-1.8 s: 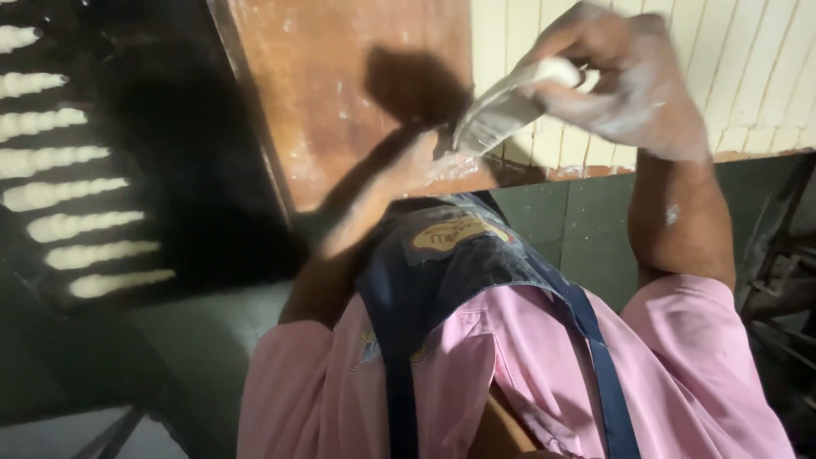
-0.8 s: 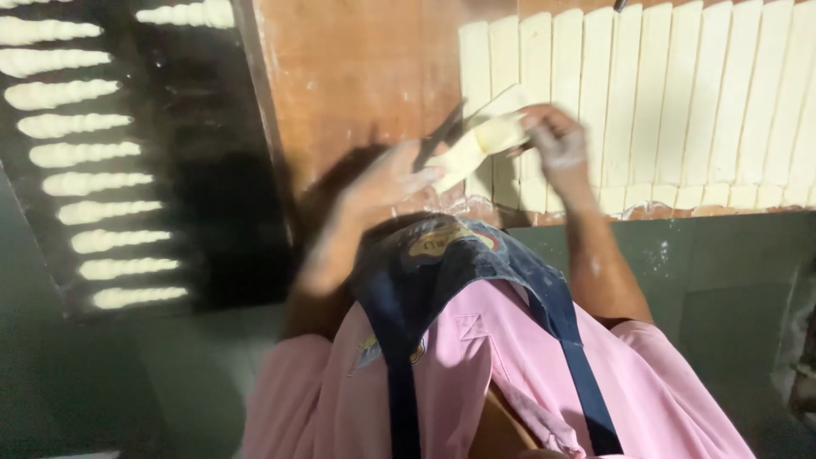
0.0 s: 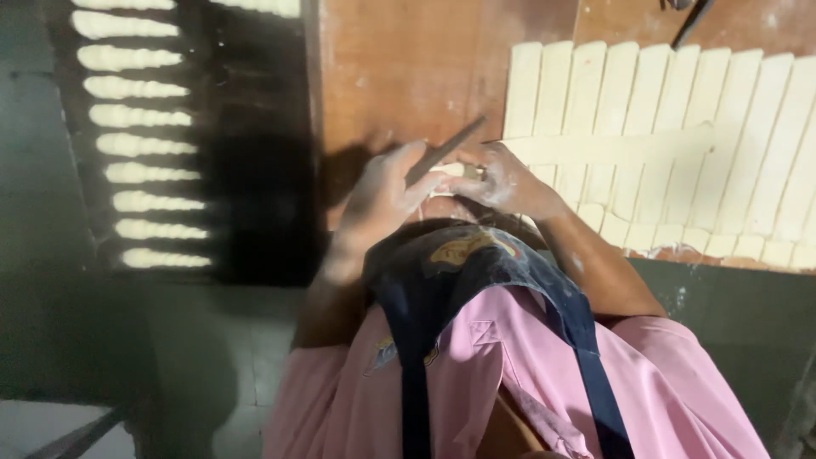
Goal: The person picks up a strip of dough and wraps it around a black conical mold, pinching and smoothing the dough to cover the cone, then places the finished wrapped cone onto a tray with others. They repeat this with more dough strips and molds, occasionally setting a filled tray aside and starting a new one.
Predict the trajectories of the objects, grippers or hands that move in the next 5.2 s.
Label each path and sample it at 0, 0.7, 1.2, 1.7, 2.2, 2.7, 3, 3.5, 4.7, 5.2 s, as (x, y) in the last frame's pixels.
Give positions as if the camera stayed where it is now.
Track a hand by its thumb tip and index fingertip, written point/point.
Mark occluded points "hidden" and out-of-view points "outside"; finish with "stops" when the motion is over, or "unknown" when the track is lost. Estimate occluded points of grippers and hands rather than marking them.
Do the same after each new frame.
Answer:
long dough strip: (580, 149) (588, 145) (589, 148) (624, 150) (528, 113) (511, 122) (532, 106) (552, 116) (576, 89) (565, 74)
black conical mold: (445, 150) (457, 136) (467, 159) (503, 162) (501, 143) (493, 148) (509, 131) (534, 134) (569, 93) (562, 78)
left hand: (443, 172)/(428, 157) (449, 149)/(450, 127) (465, 139)/(478, 169) (496, 168)/(503, 163) (508, 176)/(480, 151) (460, 188)/(467, 195) (478, 183)/(464, 180) (476, 166)/(506, 191) (488, 161)/(484, 144) (478, 152)/(477, 145)
right hand: (444, 186)/(436, 156) (477, 134)/(478, 131) (480, 151)/(475, 130) (502, 142)/(509, 108) (489, 141)/(492, 110) (481, 168)/(481, 126) (484, 156)/(491, 115) (504, 170)/(503, 133) (504, 153)/(509, 103) (511, 145)/(509, 93)

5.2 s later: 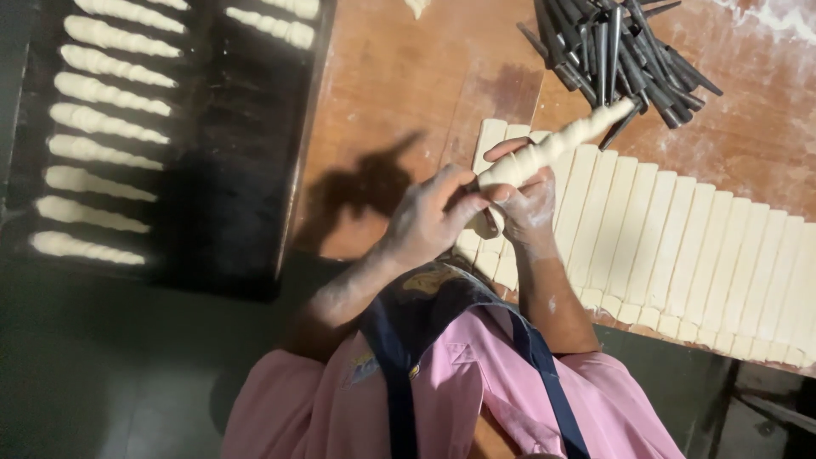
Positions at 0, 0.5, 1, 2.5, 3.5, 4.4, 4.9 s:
long dough strip: (548, 148) (545, 148) (538, 154) (396, 147) (396, 142) (259, 108) (243, 100)
black conical mold: (546, 150) (543, 151) (538, 154) (396, 147) (396, 142) (259, 108) (243, 100)
torn dough strip: hidden hidden hidden (461, 209) (463, 183) stops
left hand: (480, 194)/(474, 191) (487, 190)/(479, 180) (488, 202)/(475, 185) (411, 201)/(411, 174) (418, 182)/(418, 147) (250, 108)/(233, 101) (234, 115)/(231, 107)
right hand: (501, 195)/(494, 158) (512, 183)/(496, 152) (518, 181)/(492, 159) (445, 178)/(450, 167) (436, 205)/(456, 180) (337, 133)/(339, 120) (339, 117)/(341, 108)

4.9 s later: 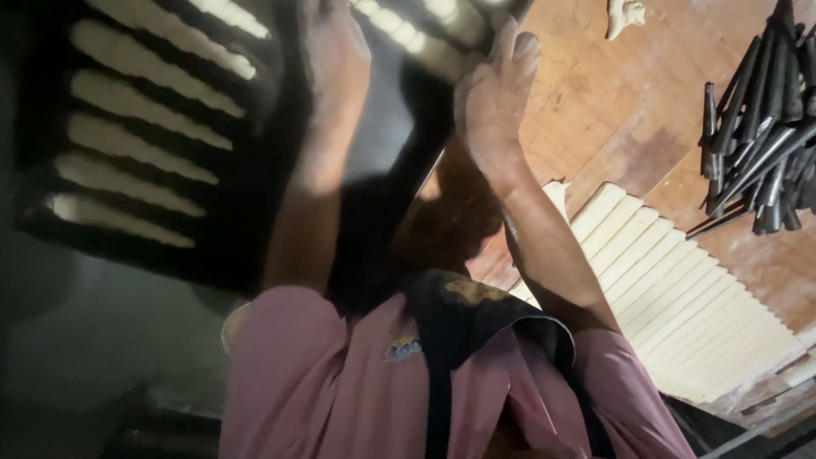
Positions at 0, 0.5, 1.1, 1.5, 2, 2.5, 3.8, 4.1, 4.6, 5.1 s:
long dough strip: (408, 36) (574, 48) stops
black conical mold: (408, 36) (574, 48) stops
torn dough strip: (553, 201) (553, 201) (553, 201) (561, 208) (572, 217) (591, 250) (730, 278) (736, 288) (757, 282) (721, 287)
black conical mold: hidden hidden (620, 170) (534, 157) (551, 179) (567, 222) (660, 278) (665, 286) (689, 273) (691, 284)
left hand: (347, 9)/outside (358, 10)/outside (597, 184)/(601, 147) (539, 145)/(546, 149) (545, 183)/(545, 161) (589, 222)/(561, 218) (641, 281)/(612, 294) (645, 286)/(625, 303) (659, 296)/(642, 275) (637, 288)/(616, 313)
right hand: (473, 73)/(480, 61) (657, 98)/(669, 63) (653, 175)/(670, 163) (569, 163)/(593, 152) (581, 207)/(576, 199) (591, 235)/(596, 213) (689, 274)/(677, 239) (704, 302)/(690, 244) (695, 282)/(677, 238) (671, 307)/(660, 246)

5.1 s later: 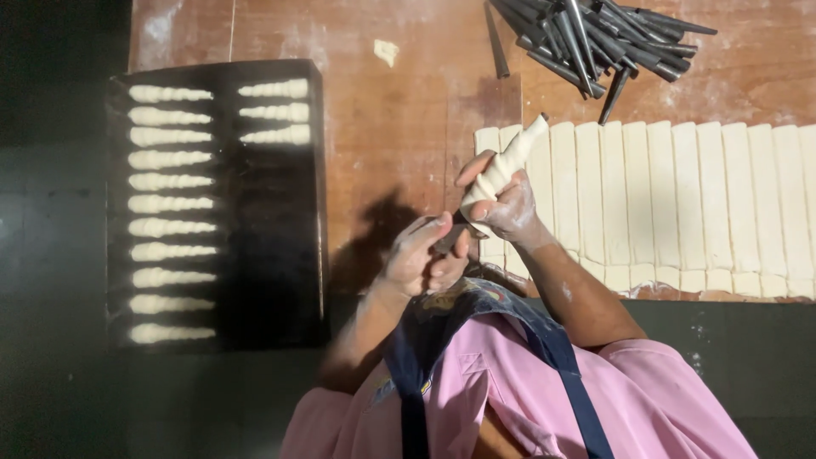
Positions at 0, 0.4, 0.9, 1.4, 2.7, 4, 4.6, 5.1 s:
torn dough strip: (502, 171) (502, 156) (504, 161) (495, 159) (470, 162) (497, 155) (456, 146) (396, 175)
black conical mold: (491, 185) (492, 167) (497, 167) (493, 162) (470, 162) (497, 155) (456, 146) (396, 176)
left hand: (446, 216)/(463, 245) (445, 212)/(452, 223) (451, 218)/(443, 211) (423, 213)/(447, 238) (442, 214)/(422, 202) (415, 201)/(426, 219) (417, 204)/(421, 176) (410, 222)/(414, 182)
right hand: (476, 210)/(467, 178) (469, 197)/(466, 178) (464, 198)/(462, 176) (460, 211)/(450, 180) (464, 182)/(442, 174) (456, 206)/(442, 177) (449, 209)/(446, 183) (417, 217)/(408, 204)

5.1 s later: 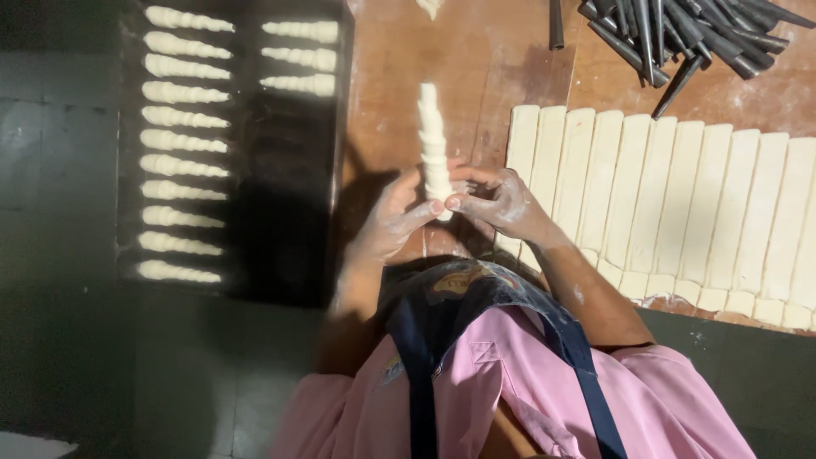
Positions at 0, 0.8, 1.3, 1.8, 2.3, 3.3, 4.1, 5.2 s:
torn dough strip: (433, 153) (350, 128) (369, 104) (366, 110) (385, 100) (382, 111) (403, 107) (471, 72)
black conical mold: (433, 153) (350, 128) (369, 104) (366, 110) (385, 100) (382, 111) (403, 107) (471, 72)
small dough scrap: (431, 6) outside outside (446, 25) (429, 70) (434, 104) (434, 95) (457, 73)
left hand: (444, 206)/(453, 162) (378, 158)/(359, 135) (393, 142)/(375, 123) (393, 145)/(372, 130) (409, 144)/(395, 116) (417, 143)/(399, 117) (416, 141)/(404, 107) (431, 133)/(412, 106)
right hand: (450, 201)/(441, 185) (437, 26)/(443, 24) (473, 5)/(476, 2) unknown

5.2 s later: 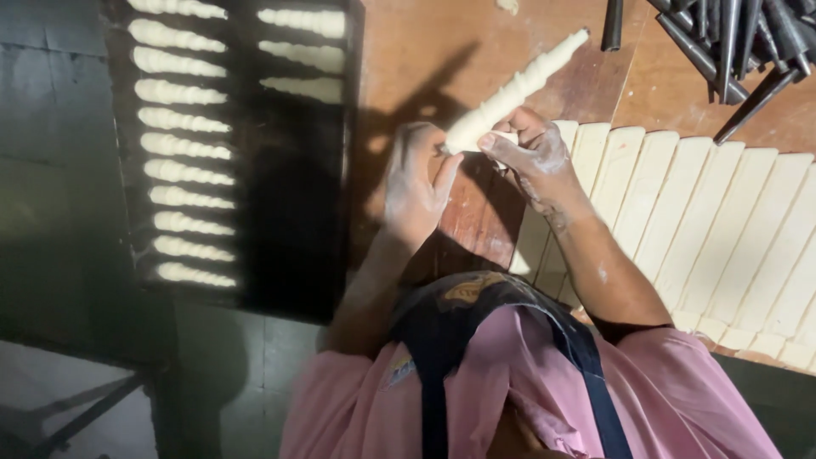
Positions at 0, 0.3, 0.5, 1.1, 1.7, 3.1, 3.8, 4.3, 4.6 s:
torn dough strip: (513, 94) (518, 88) (521, 84) (544, 82) (560, 96) (544, 94) (564, 90) (473, 106) (429, 128)
black conical mold: (513, 94) (518, 88) (521, 84) (544, 82) (560, 96) (544, 94) (564, 90) (473, 106) (429, 128)
small dough scrap: (500, 139) (499, 145) (499, 147) (490, 161) (504, 160) (501, 149) (497, 159) (497, 173) (489, 167)
left hand: (460, 158)/(441, 132) (468, 153)/(448, 135) (475, 154)/(462, 134) (460, 162)/(442, 143) (469, 161)/(458, 141) (471, 164)/(467, 139) (461, 168)/(468, 158) (488, 192)/(481, 103) (484, 172)/(470, 130)
right hand: (485, 138)/(483, 131) (488, 137)/(493, 119) (493, 135)/(506, 124) (494, 150)/(510, 131) (508, 149)/(499, 138) (512, 142)/(498, 139) (507, 164)/(517, 137) (511, 178)/(514, 137) (516, 138)/(497, 118)

